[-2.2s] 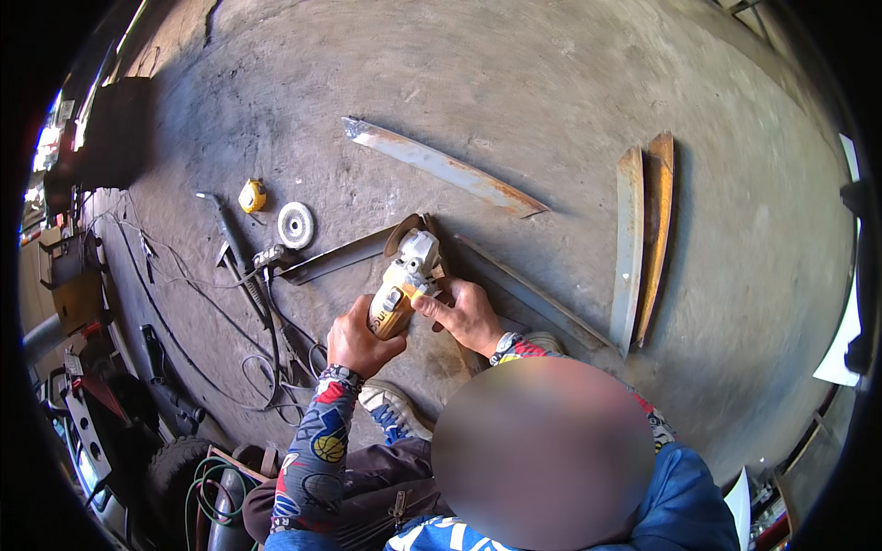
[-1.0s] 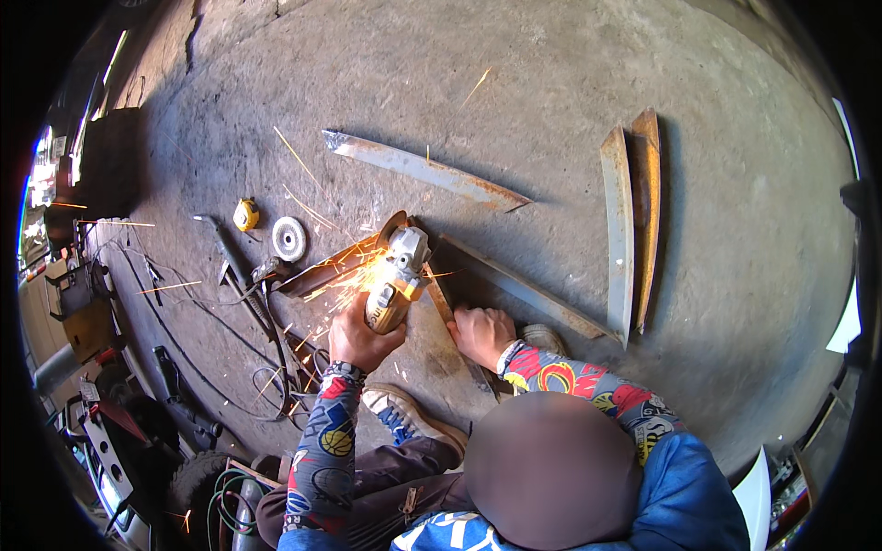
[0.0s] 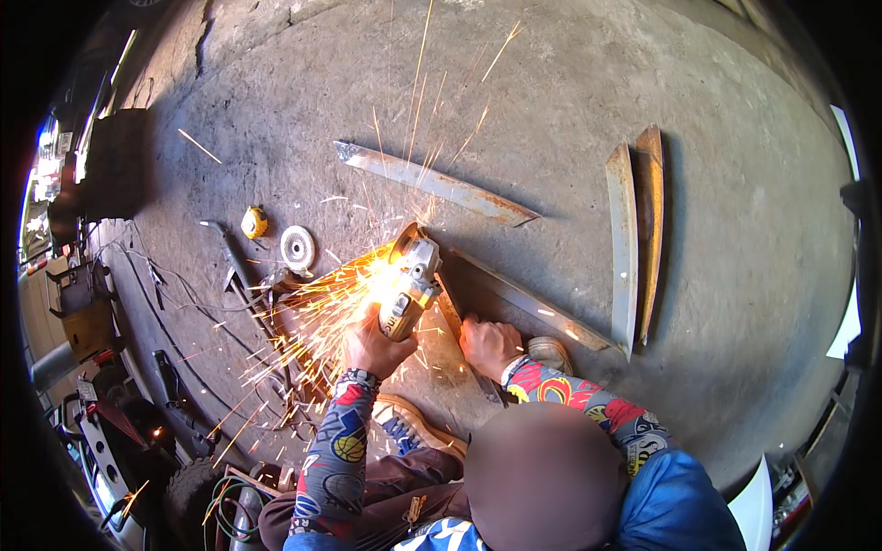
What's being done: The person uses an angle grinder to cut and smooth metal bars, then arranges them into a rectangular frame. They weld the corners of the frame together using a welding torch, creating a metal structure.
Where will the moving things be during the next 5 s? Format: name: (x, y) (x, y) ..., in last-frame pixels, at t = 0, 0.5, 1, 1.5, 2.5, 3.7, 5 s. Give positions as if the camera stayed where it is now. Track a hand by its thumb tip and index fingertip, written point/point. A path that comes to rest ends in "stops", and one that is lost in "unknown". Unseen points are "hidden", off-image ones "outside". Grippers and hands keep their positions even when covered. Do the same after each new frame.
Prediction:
yellow angle grinder: (409, 282) (410, 278) (412, 273) (410, 277) (414, 273) (343, 352) (338, 375)
rusty angle iron bar: (458, 328) (459, 325) (460, 326) (459, 323) (461, 325) (520, 325) (537, 156)
rusty angle iron bar: (342, 273) (342, 273) (342, 273) (342, 273) (342, 273) (339, 271) (372, 293)
left hand: (412, 333)/(391, 311) (414, 329)/(389, 309) (417, 323)/(393, 302) (415, 327)/(392, 306) (418, 326)/(390, 307) (377, 404)/(350, 384) (382, 423)/(360, 398)
right hand: (465, 330)/(473, 328) (465, 326)/(473, 324) (463, 327)/(472, 325) (464, 326)/(471, 321) (463, 327)/(472, 325) (460, 284)/(468, 294) (500, 10)/(507, 16)

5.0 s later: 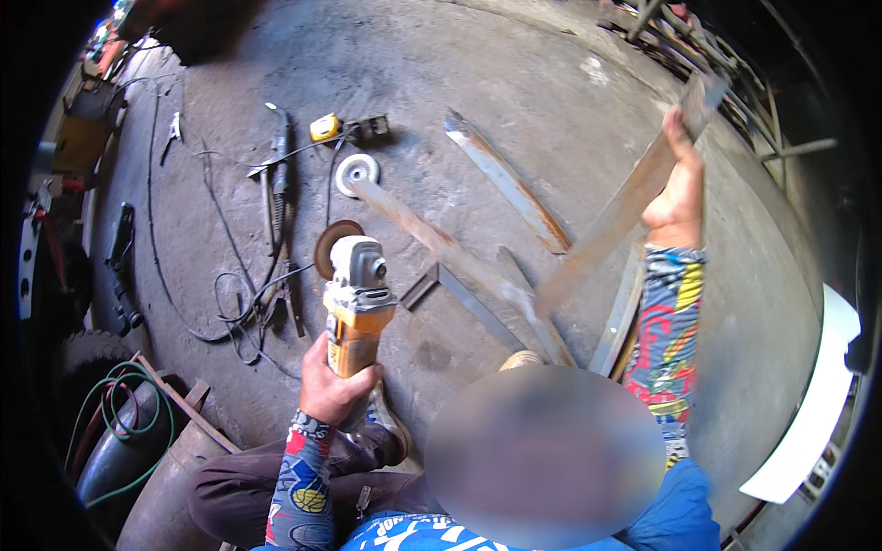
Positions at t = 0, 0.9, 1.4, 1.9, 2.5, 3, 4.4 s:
yellow angle grinder: (357, 303) (429, 299) (419, 291) (418, 281) (417, 279) stops
rusty angle iron bar: (637, 200) (576, 237) (571, 238) (569, 241) (572, 240) (568, 242) (574, 235)
rusty angle iron bar: (438, 242) (434, 150) (406, 136) (414, 132) (420, 130) stops
left hand: (380, 368)/(364, 336) (415, 348)/(396, 320) (410, 337)/(389, 311) (412, 327)/(394, 293) (410, 324)/(392, 294) (407, 324)/(391, 297) (411, 318)/(397, 289)
right hand: (666, 113)/(653, 114) (600, 212)/(597, 214) (583, 214)/(594, 226) (581, 217)/(593, 229) (586, 215)/(588, 227) (591, 217)/(597, 231) (591, 212)/(593, 220)

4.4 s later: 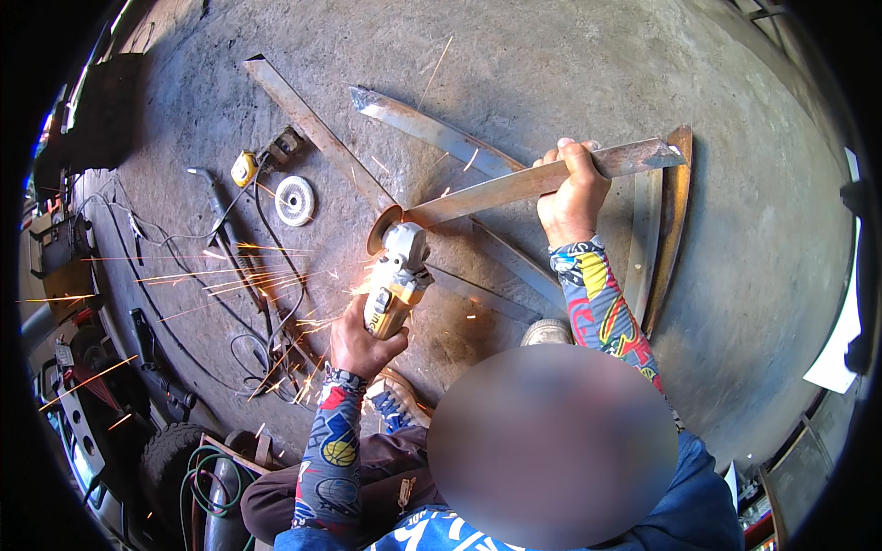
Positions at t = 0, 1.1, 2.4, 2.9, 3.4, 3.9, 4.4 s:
yellow angle grinder: (395, 278) (397, 284) (393, 272) (393, 269) (392, 268) (377, 287) (392, 284)
rusty angle iron bar: (551, 178) (545, 172) (546, 165) (546, 163) (537, 151) (531, 145) (540, 170)
rusty angle iron bar: (321, 135) (329, 133) (325, 131) (336, 131) (340, 135) (342, 138) (324, 136)
left hand: (403, 330)/(379, 302) (404, 335)/(377, 315) (401, 325)/(377, 298) (401, 323)/(377, 296) (399, 322)/(376, 293) (389, 337)/(365, 315) (396, 335)/(372, 312)
right hand: (565, 141)/(570, 150) (566, 133)/(570, 142) (563, 127)/(558, 135) (559, 124)/(568, 138) (546, 107)/(559, 114) (541, 96)/(553, 106) (557, 128)/(561, 149)

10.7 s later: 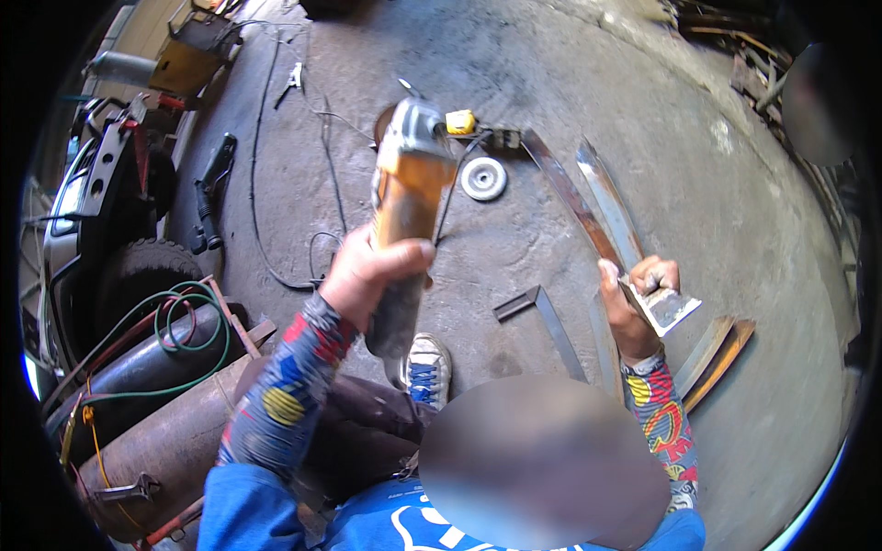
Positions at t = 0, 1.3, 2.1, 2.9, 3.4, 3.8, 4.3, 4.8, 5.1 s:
yellow angle grinder: (408, 207) (278, 237) (336, 186) (329, 195) (328, 196) (319, 204) (316, 214) (313, 207) (302, 219)
rusty angle iron bar: (645, 300) (448, 335) (573, 332) (621, 340) (735, 407) (714, 385) (696, 345) (696, 299) (710, 321)
left hand: (430, 244)/(425, 234) (369, 278)/(357, 247) (355, 220)/(325, 208) (351, 218)/(337, 212) (353, 214)/(332, 217) (342, 219)/(327, 228) (337, 229)/(325, 229) (350, 236)/(322, 232) (336, 248)/(318, 249)
right hand: (604, 268)/(645, 284) (342, 245)/(366, 241) (541, 351)/(571, 359) (635, 323)/(634, 336) (728, 419)/(741, 417) (713, 413)/(729, 409) (701, 365)/(707, 364) (707, 319)/(716, 316) (719, 337)/(720, 336)

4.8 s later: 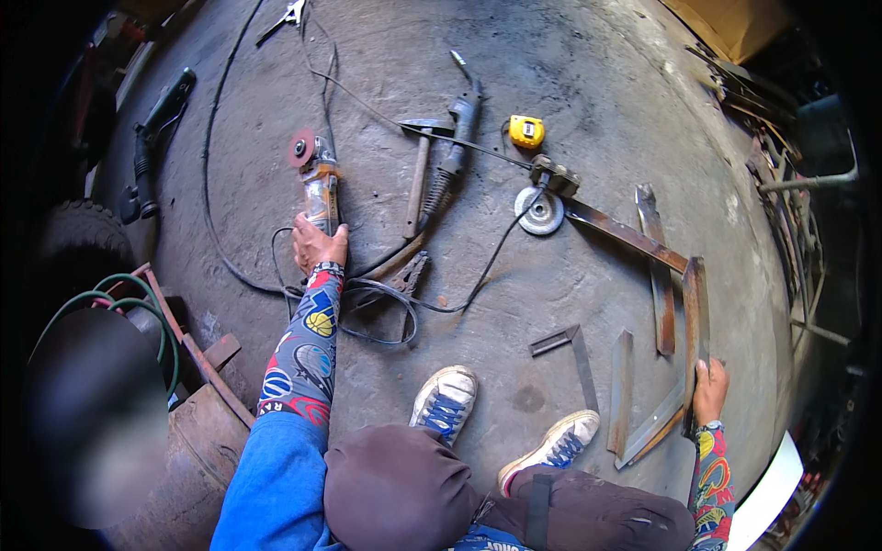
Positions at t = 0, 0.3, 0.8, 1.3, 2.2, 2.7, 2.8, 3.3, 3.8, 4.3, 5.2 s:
yellow angle grinder: (320, 193) (301, 208) (239, 309) (254, 311) (260, 327) stops
rusty angle iron bar: (696, 347) (698, 362) (715, 343) (711, 378) (704, 386) (705, 338) (707, 339) (709, 385) (702, 374) (695, 326) (629, 275)
rusty angle iron bar: (627, 236) (627, 236) (627, 236) (627, 236) (627, 236) (627, 236) (627, 236) (627, 236) (627, 236) (627, 236) (568, 247)
black grinder power cord: (407, 299) (407, 299) (407, 299) (407, 299) (486, 278) (234, 299) (248, 298) (257, 255) stops
dark extension socket block: (554, 176) (554, 176) (554, 176) (554, 176) (554, 176) (518, 231) (516, 229) (516, 229) (444, 236) hidden hidden
left hand: (340, 228)/(303, 218) (323, 243)/(296, 240) (266, 309)/(247, 329) (280, 311)/(259, 336) (526, 258)/(515, 255) (188, 275)/(159, 282) (202, 304)/(167, 296) (157, 197)/(161, 183) (410, 234)/(409, 225) (392, 218)/(387, 206) (565, 253)/(557, 257)
right hand: (703, 364)/(706, 361) (704, 376)/(703, 374) (719, 350)/(723, 350) (713, 384)/(713, 383) (705, 399)/(706, 399) (712, 344)/(714, 343) (711, 345)/(714, 344) (710, 385)/(710, 385) (700, 387)/(698, 386) (688, 335)/(687, 339) (595, 272)/(600, 273)

